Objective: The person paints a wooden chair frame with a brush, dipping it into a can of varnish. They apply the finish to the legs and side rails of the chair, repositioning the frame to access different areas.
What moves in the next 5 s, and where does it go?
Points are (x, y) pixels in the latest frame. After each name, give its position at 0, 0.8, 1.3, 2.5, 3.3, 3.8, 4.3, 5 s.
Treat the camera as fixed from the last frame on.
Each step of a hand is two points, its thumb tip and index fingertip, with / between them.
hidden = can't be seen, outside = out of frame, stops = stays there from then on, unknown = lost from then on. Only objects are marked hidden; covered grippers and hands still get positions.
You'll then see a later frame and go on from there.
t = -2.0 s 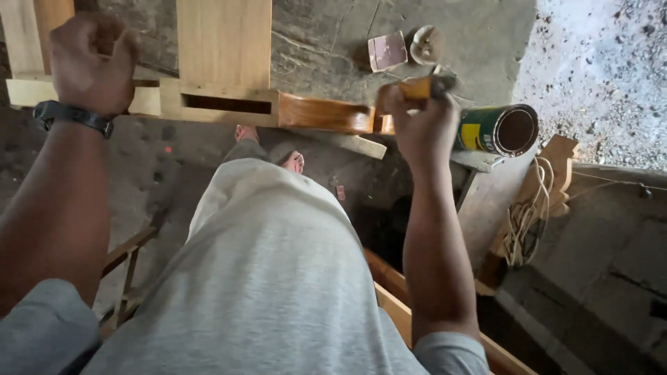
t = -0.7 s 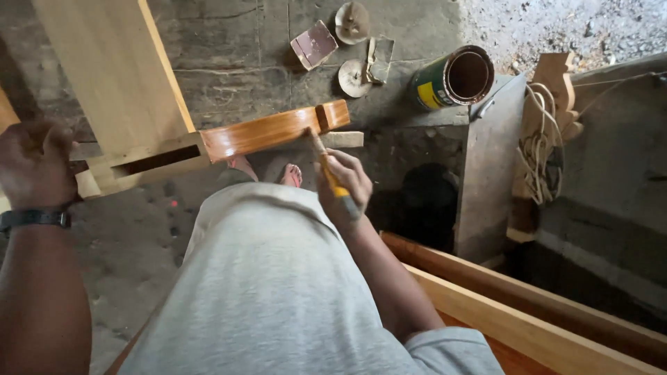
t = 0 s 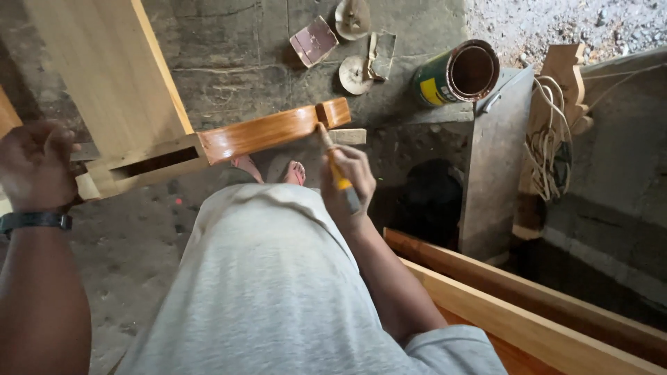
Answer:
wooden chair frame: (104, 68) (127, 75) (120, 63) (87, 19) outside outside outside outside
paintbrush with yellow and black handle: (337, 169) (304, 120) (279, 68) (284, 153) (315, 146) (345, 100) (347, 124) (330, 105)
left hand: (67, 128)/(62, 133) (61, 130)/(58, 131) (60, 135)/(55, 128) (61, 136)/(59, 129) (67, 136)/(73, 135) (66, 136)/(71, 137) (60, 107)/(52, 87) (119, 65)/(52, 27)
right hand: (327, 159)/(333, 160) (294, 107)/(301, 107) (267, 77)/(285, 93) (254, 148)/(267, 142) (291, 135)/(287, 158) (315, 101)/(317, 107) (328, 117)/(331, 123) (319, 112)/(316, 89)

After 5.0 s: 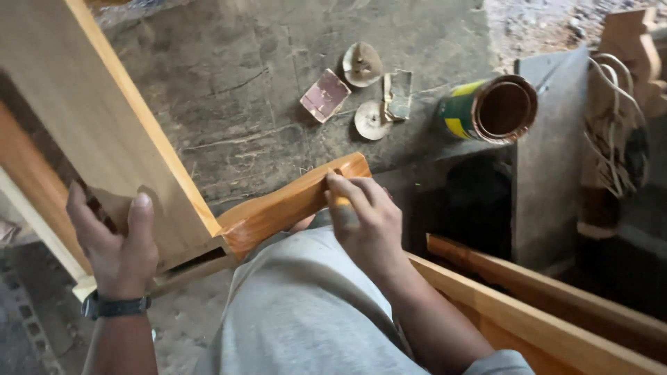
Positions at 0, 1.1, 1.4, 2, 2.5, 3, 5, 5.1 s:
wooden chair frame: (94, 125) (105, 142) (115, 160) (126, 178) (129, 166) (130, 173) hidden hidden
paintbrush with yellow and black handle: (340, 198) (406, 158) (351, 202) (362, 205) (295, 228) (298, 238) (582, 104) (577, 103)
left hand: (139, 198)/(79, 179) (140, 192)/(92, 179) (138, 194)/(87, 182) (133, 200)/(85, 191) (136, 197)/(86, 186) (136, 199)/(89, 187) unknown
right hand: (329, 204)/(323, 186) (383, 158)/(387, 148) (336, 199)/(332, 188) (343, 203)/(333, 197) (282, 232)/(273, 216) (285, 244)/(281, 231) (562, 115)/(578, 94) (555, 116)/(566, 99)

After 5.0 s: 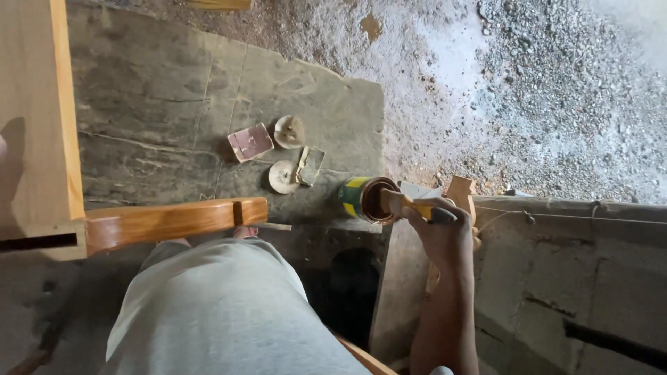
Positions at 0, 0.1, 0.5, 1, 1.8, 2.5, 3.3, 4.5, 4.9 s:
wooden chair frame: hidden hidden outside (26, 90) outside outside outside outside outside
paintbrush with yellow and black handle: (415, 208) (412, 207) (391, 203) (451, 216) outside outside outside outside outside
right hand: (404, 212)/(413, 201) (400, 212)/(408, 203) (382, 203)/(382, 199) (454, 211)/(453, 211) outside outside outside outside outside

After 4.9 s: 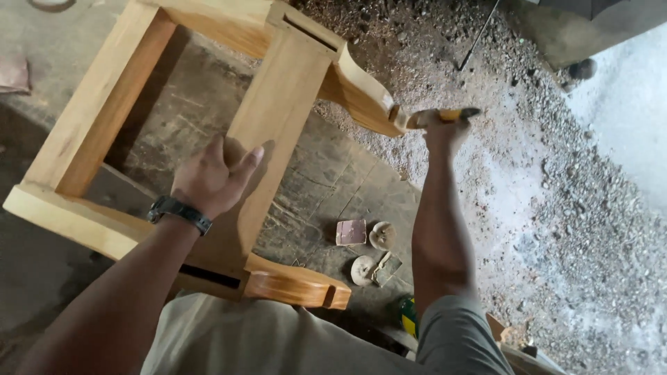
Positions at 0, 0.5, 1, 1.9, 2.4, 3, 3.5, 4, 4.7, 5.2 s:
paintbrush with yellow and black handle: (440, 117) (439, 126) (435, 122) (432, 147) (440, 126) (446, 107) (456, 109) (435, 106) (414, 94) (428, 105)
left hand: (258, 154)/(228, 149) (256, 153)/(227, 153) (262, 147)/(232, 152) (266, 149)/(227, 142) (261, 153)/(234, 157) (261, 155)/(239, 164) (263, 155)/(238, 161) (260, 154)/(237, 161) (258, 154)/(221, 135) (255, 152)/(225, 142)
right hand: (427, 113)/(444, 114) (429, 119)/(434, 123) (433, 117)/(435, 119) (427, 138)/(433, 143) (433, 124)/(437, 126) (438, 107)/(443, 110) (441, 112)/(445, 110) (422, 106)/(424, 109) (402, 95)/(415, 92) (414, 105)/(422, 104)

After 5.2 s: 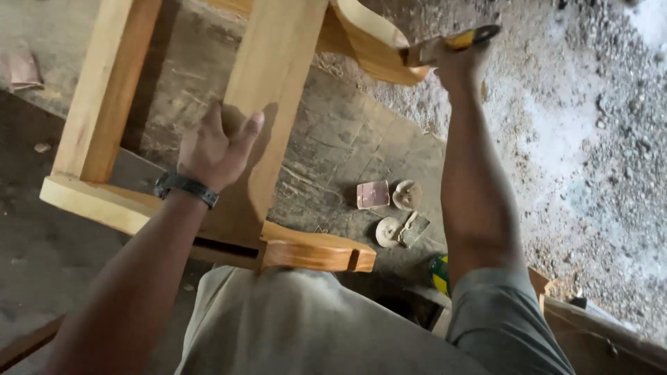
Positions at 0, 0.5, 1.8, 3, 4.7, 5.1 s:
paintbrush with yellow and black handle: (450, 44) (472, 73) (432, 47) (415, 3) (557, 323) (482, 300)
left hand: (257, 119)/(228, 113) (258, 123)/(228, 114) (256, 127)/(228, 123) (246, 120)/(221, 108) (223, 107)/(227, 118) (236, 121)/(211, 116)
right hand: (434, 46)/(443, 44) (455, 66)/(460, 70) (415, 43)/(435, 38) (395, 8)/outside (563, 332)/(556, 315) (478, 304)/(470, 296)

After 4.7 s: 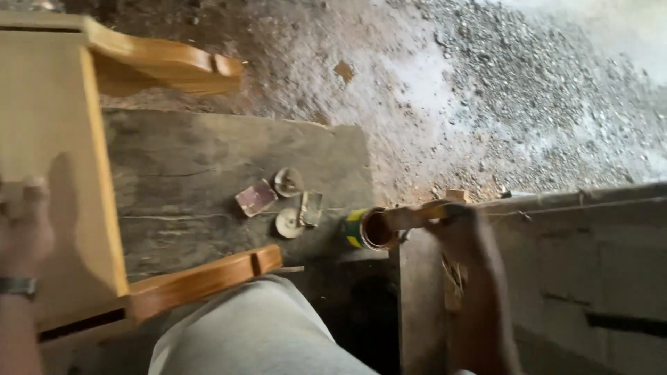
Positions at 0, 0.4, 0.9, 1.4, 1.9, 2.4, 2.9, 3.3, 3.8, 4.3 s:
wooden chair frame: (52, 177) (56, 176) (50, 177) (47, 169) (60, 176) (52, 169) (45, 175) (37, 174) (39, 169) (42, 171)
paintbrush with yellow and black handle: (422, 216) (385, 233) (430, 239) (437, 233) (383, 198) (175, 29) (162, 21) (161, 30) (169, 25) (164, 30)
left hand: (21, 184)/(44, 194) (48, 191)/(20, 200) (32, 193)/(12, 185) (17, 181)/(31, 203) (62, 201)/(46, 182) (65, 196)/(15, 188) (61, 191)/(19, 188) (43, 186)/(9, 186) stops
right hand: (429, 220)/(419, 210) (384, 238)/(374, 236) (423, 236)/(424, 234) (439, 231)/(436, 232) (389, 198)/(386, 204) (161, 27)/(178, 29) (147, 23)/(166, 20) (144, 20)/(160, 27) (152, 30)/(162, 31) (149, 32)/(166, 29)

